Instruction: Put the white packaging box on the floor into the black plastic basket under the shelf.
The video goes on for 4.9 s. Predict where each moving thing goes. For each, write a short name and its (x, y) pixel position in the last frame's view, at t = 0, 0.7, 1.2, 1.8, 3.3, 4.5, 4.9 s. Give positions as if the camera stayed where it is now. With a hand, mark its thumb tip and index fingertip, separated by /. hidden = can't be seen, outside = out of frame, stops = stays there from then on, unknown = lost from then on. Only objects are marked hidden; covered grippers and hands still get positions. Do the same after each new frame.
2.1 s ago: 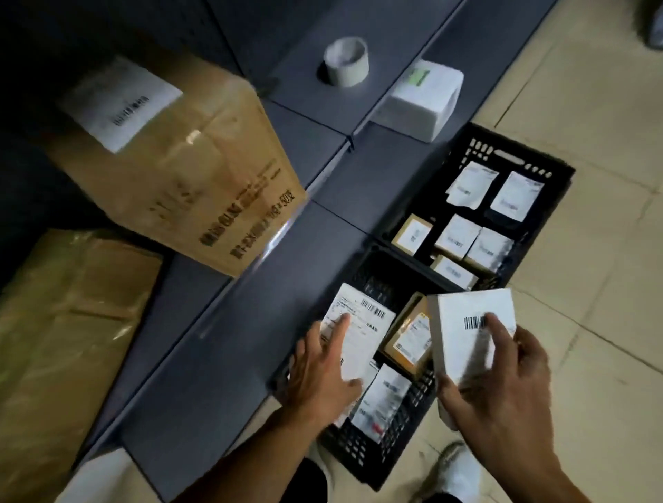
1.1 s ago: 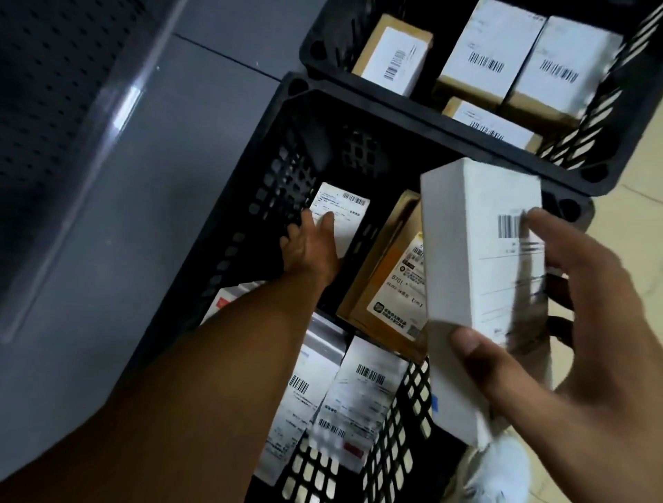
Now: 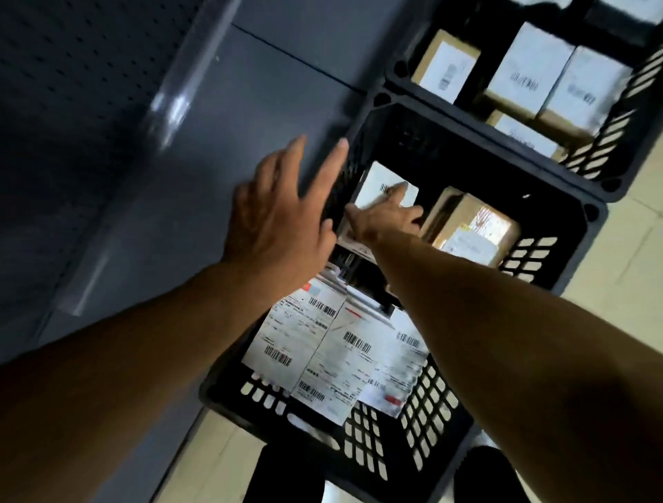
white box with barcode label: (379, 205) (367, 209) (384, 221) (384, 221) hidden hidden hidden
left hand: (324, 223)/(334, 140) (312, 256)/(313, 174) unknown
right hand: (349, 203)/(407, 185) (374, 222)/(410, 183) unknown

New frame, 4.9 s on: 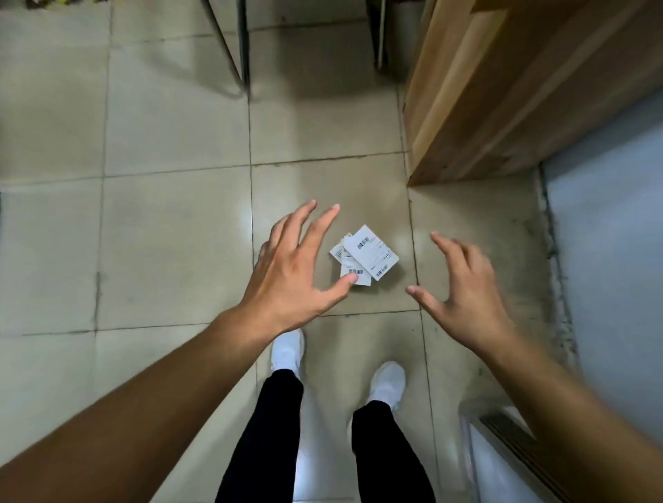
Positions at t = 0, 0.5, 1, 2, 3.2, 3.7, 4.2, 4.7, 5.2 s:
white box with barcode label: (371, 252) (371, 252) (397, 239) outside hidden hidden hidden hidden hidden
white box with barcode label: (354, 270) (354, 270) (356, 259) (490, 111) hidden hidden hidden hidden hidden
left hand: (352, 274)/(332, 203) (355, 281)/(338, 248) (376, 282)/(349, 253) (488, 237)/(473, 43) unknown
right hand: (410, 288)/(437, 235) (370, 281)/(390, 245) (387, 263)/(414, 234) (640, 305)/outside unknown

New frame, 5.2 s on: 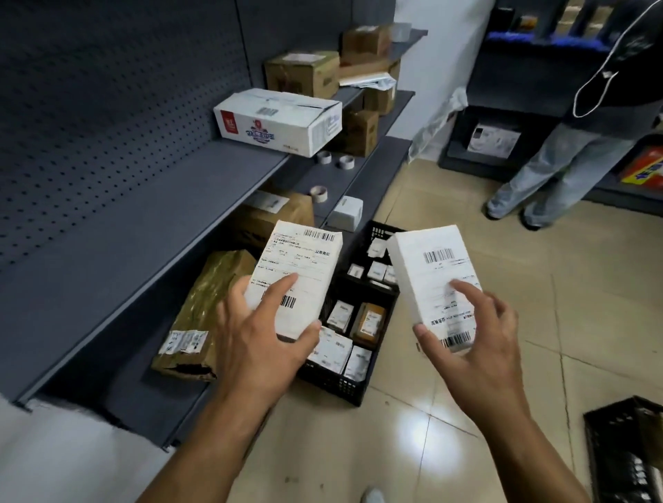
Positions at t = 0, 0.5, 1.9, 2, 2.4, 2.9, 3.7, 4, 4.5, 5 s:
white box with barcode label: (438, 288) (384, 231) hidden hidden hidden (365, 295) (339, 304) (341, 297) (341, 297) hidden
white box with barcode label: (294, 278) (320, 230) hidden hidden hidden (345, 292) hidden hidden hidden hidden
left hand: (316, 328)/(292, 277) (333, 260)/(316, 232) unknown
right hand: (420, 335)/(451, 285) (381, 258)/(398, 226) unknown

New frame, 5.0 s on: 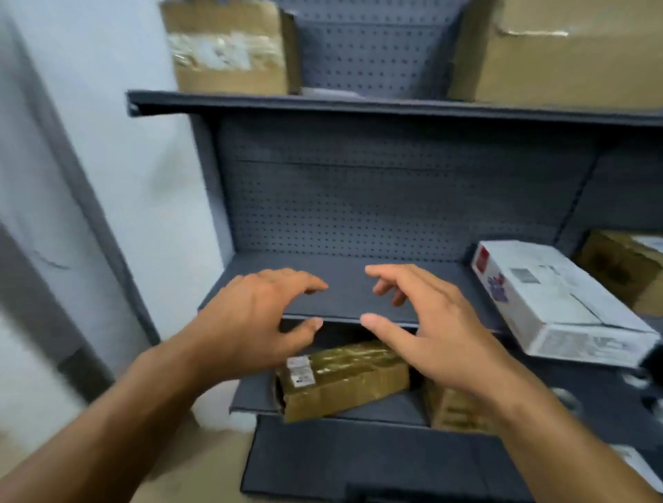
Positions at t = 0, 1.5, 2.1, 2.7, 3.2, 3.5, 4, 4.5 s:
left hand: (325, 319)/(329, 284) outside outside outside outside outside outside outside
right hand: (366, 315)/(367, 270) outside outside outside outside outside outside outside

